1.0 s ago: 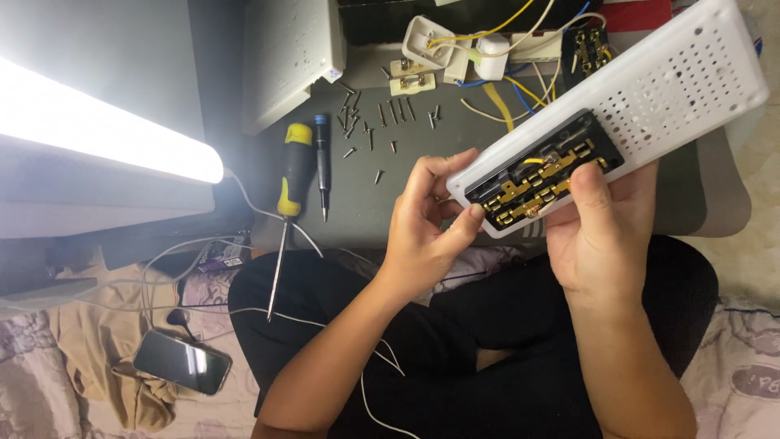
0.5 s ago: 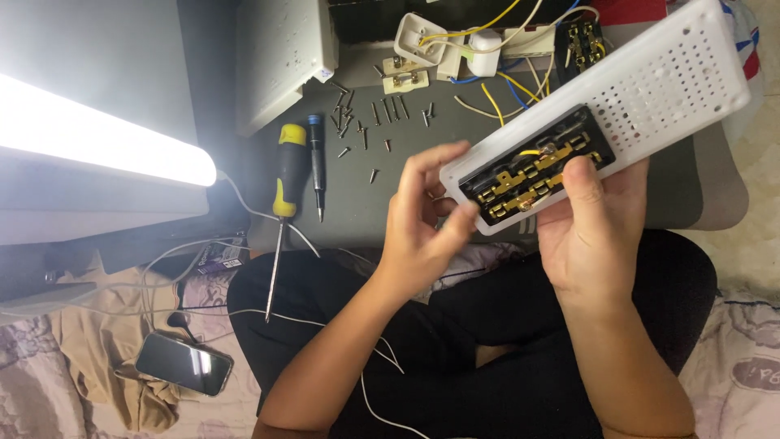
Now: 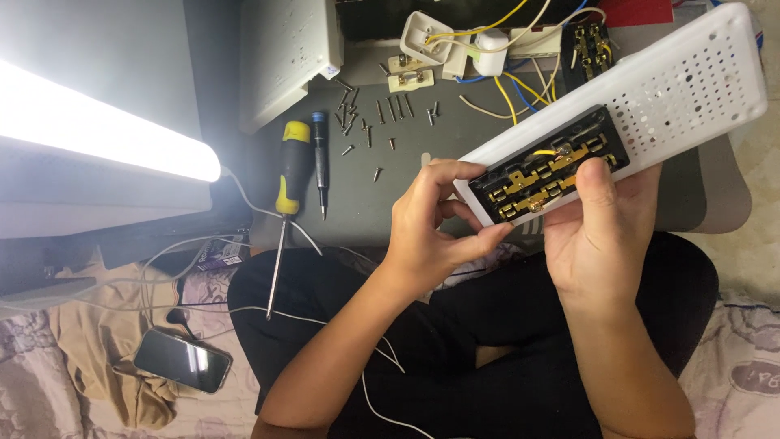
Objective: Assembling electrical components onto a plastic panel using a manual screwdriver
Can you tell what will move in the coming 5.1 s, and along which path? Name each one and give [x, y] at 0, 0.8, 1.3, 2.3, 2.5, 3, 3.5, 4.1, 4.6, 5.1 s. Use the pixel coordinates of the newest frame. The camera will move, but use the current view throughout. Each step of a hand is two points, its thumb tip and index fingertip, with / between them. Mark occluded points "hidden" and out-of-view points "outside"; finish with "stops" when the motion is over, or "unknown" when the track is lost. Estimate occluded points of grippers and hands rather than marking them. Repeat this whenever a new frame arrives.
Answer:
left hand: [509, 229]/[477, 173] [509, 231]/[478, 174] [509, 230]/[487, 171] [506, 223]/[485, 164] [504, 222]/[485, 165] [509, 230]/[480, 149] [335, 152]/[343, 134] [350, 135]/[362, 126] [353, 126]/[354, 132] [349, 133]/[356, 135]
right hand: [591, 162]/[622, 106] [593, 165]/[628, 103] [600, 165]/[638, 103] [597, 162]/[634, 103] [594, 164]/[631, 106] [599, 159]/[638, 102] [603, 133]/[633, 89] [596, 140]/[631, 91] [597, 144]/[646, 84] [587, 145]/[643, 82]

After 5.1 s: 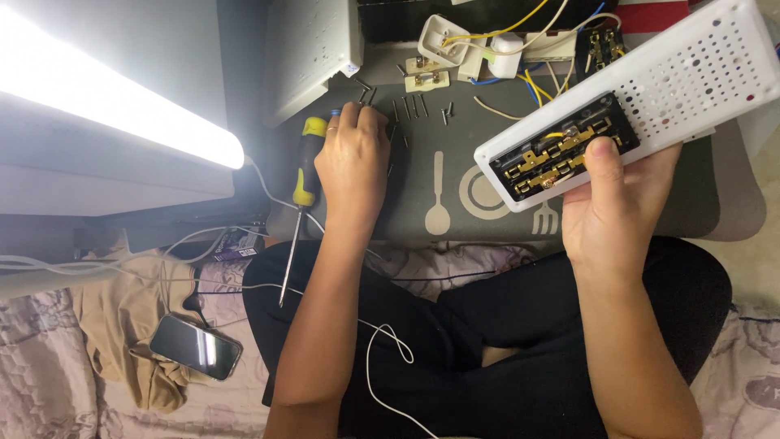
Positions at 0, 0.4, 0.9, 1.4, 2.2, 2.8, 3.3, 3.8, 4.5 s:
white perforated panel with black socket block: [628, 106] [629, 104] [612, 106] [614, 105] [595, 118] [586, 115] stops
yellow and black screwdriver: [305, 196] [305, 196] [305, 196] [305, 196] [322, 231] [336, 261] [375, 229] [400, 239] [399, 252]
left hand: [367, 131]/[373, 132] [428, 156]/[424, 163] [465, 180]/[458, 185] [472, 173]/[462, 173] [310, 182]/[299, 125] [301, 259]/[209, 272] [361, 244]/[280, 260] [407, 257]/[369, 252] [408, 290]/[390, 229]
right hand: [599, 142]/[655, 83] [591, 144]/[658, 85] [566, 156]/[646, 92] [569, 155]/[645, 96] [560, 135]/[636, 83] [561, 137]/[618, 88] [563, 138]/[617, 90] [558, 132]/[629, 94] [559, 142]/[628, 88]

